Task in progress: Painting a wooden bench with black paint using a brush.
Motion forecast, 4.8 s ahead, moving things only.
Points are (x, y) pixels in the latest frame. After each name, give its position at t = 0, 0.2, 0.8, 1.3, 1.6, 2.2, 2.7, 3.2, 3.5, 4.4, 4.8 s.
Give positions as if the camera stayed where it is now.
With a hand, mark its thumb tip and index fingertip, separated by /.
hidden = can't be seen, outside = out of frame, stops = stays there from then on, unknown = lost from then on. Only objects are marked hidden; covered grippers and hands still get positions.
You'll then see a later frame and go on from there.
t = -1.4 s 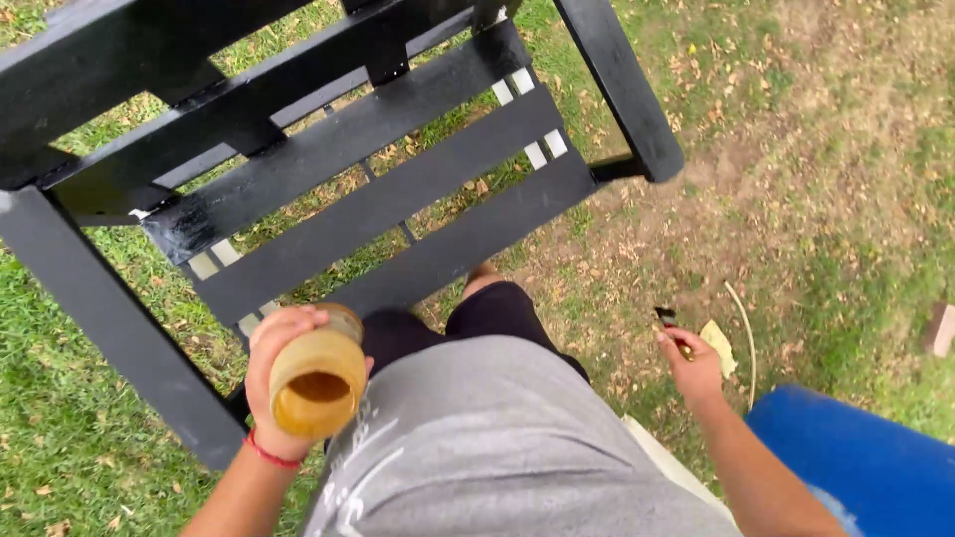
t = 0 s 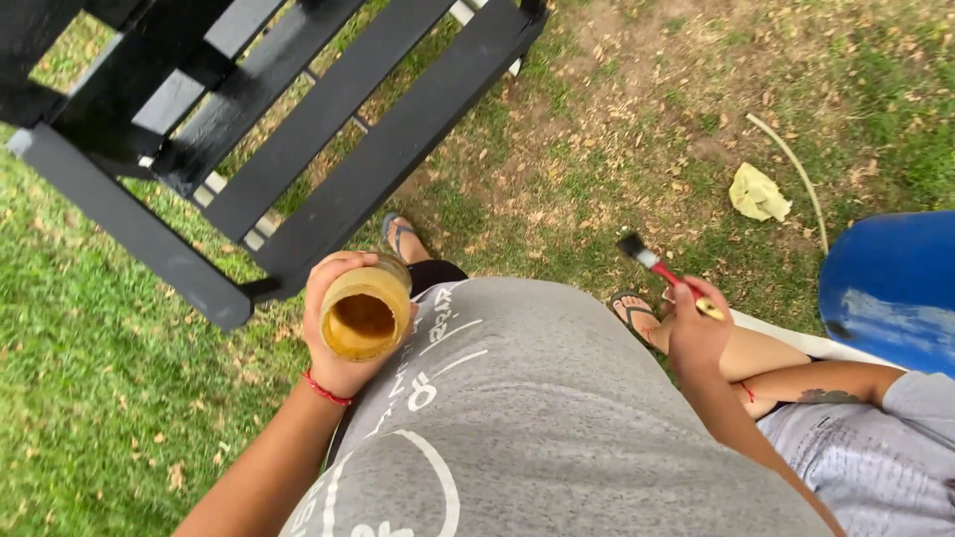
open yellowish plastic jar: (366, 309) (334, 360) (175, 345) (41, 333) (17, 434) (42, 473) (88, 503) (104, 489) (71, 451) (3, 431) outside
red-handled paintbrush: (668, 274) (665, 255) (547, 322) (442, 452) (442, 471) (421, 443) (459, 446) (462, 449) (446, 435) (380, 412) (369, 401)
left hand: (420, 311)/(360, 266) (398, 340)/(328, 309) unknown
right hand: (681, 285)/(687, 277) (693, 257)/(686, 254) (549, 336)/(559, 326) (440, 467)/(449, 458) (448, 495)/(455, 486) (433, 472)/(437, 463) (467, 474)/(476, 467) (470, 472)/(477, 462) (452, 457)/(460, 448) (383, 434)/(395, 425) (372, 427)/(382, 418)

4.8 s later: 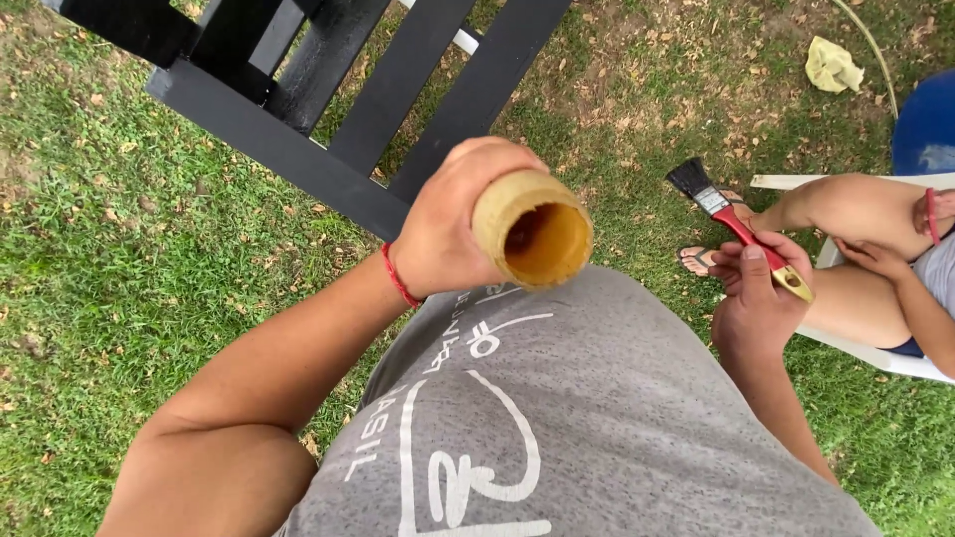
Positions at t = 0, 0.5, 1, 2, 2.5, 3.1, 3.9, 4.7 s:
open yellowish plastic jar: (531, 228) (526, 222) (526, 205) (512, 179) (514, 190) (514, 195) (510, 192) (507, 173)
red-handled paintbrush: (737, 227) (733, 228) (730, 239) (728, 229) (722, 230) (729, 227) (732, 231) (706, 235)
left hand: (554, 272)/(540, 173) (549, 262)/(529, 163) (560, 255)/(536, 155) (542, 221)/(511, 125) (540, 226)/(512, 134) (543, 228)/(514, 143) (545, 225)/(515, 135) (548, 219)/(513, 131)
right hand: (754, 247)/(758, 239) (743, 246)/(754, 236) (743, 252)/(754, 242) (741, 244)/(752, 236) (737, 242)/(746, 234) (750, 242)/(756, 227) (747, 235)/(753, 227) (725, 242)/(735, 238)

